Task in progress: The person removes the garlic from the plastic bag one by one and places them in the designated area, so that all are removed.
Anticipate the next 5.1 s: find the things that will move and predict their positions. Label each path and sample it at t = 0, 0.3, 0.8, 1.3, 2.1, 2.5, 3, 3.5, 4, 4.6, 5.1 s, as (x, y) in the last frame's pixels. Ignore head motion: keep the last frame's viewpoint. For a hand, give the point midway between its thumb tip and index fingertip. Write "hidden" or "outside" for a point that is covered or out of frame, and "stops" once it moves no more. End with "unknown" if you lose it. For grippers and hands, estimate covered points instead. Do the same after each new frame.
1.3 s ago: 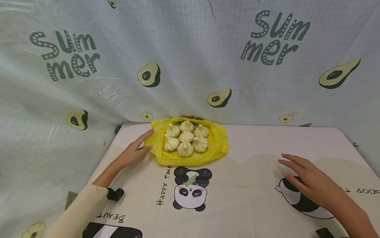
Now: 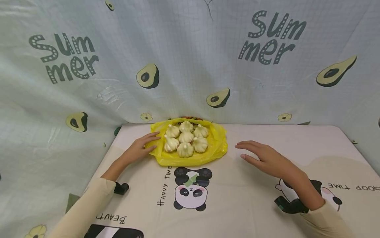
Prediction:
white garlic bulb: (200, 145) (200, 145) (200, 145) (200, 145) (202, 145) (204, 144) (212, 141) (220, 139) (227, 138) (233, 139) (239, 140)
right hand: (236, 152) (221, 144) (203, 138) (195, 139) (194, 141) (197, 139) (205, 137) (214, 135) (220, 134) (227, 135) (233, 135)

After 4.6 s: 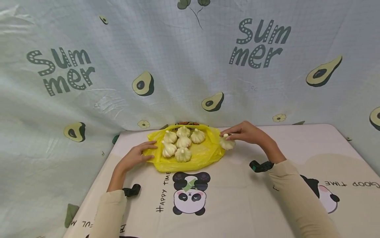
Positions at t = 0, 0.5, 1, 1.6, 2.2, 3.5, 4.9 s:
white garlic bulb: (227, 142) (233, 142) (238, 142) (244, 141) stops
right hand: (222, 138) (228, 138) (233, 137) (240, 137) (241, 136) (238, 135) (217, 143)

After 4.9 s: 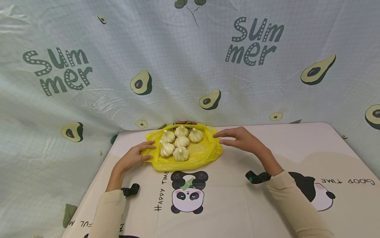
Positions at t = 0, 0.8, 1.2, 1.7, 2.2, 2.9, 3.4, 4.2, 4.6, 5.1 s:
white garlic bulb: (195, 136) (195, 136) (195, 136) (195, 136) (195, 136) (198, 137) (201, 140) (207, 142) (211, 143) (219, 142)
right hand: (215, 141) (202, 139) (196, 131) (191, 130) (189, 131) (193, 132) (196, 136) (202, 138) (207, 139) (217, 139)

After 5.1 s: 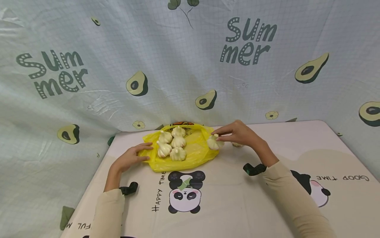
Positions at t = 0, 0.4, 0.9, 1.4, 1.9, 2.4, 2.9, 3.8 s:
white garlic bulb: (215, 142) (223, 145) (235, 146) (252, 147) (263, 145) (265, 142) (262, 139) (255, 139)
right hand: (213, 139) (222, 140) (232, 141) (249, 141) (259, 140) (261, 137) (259, 134) (252, 134)

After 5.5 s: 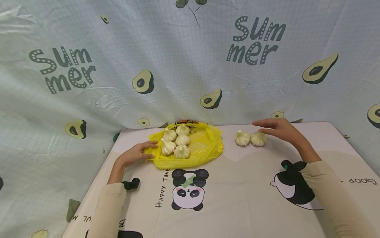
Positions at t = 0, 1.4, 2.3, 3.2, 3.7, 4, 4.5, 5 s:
white garlic bulb: (182, 152) (182, 152) (182, 152) (182, 152) (181, 153) (181, 153) (190, 152) (196, 149)
right hand: (253, 128) (211, 140) (187, 144) (176, 150) (175, 150) (176, 150) (185, 146) (192, 142)

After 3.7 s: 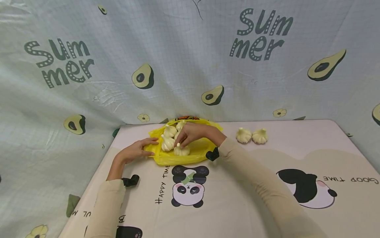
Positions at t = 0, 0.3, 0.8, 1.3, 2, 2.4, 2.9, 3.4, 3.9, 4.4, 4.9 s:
white garlic bulb: (182, 150) (181, 150) (190, 149) (196, 146) (204, 142) (211, 142) (219, 142) (224, 143) (230, 141) (238, 140) (245, 140)
right hand: (175, 148) (176, 148) (186, 144) (193, 140) (199, 136) (206, 136) (215, 136) (221, 137) (228, 135) (235, 133) (243, 133)

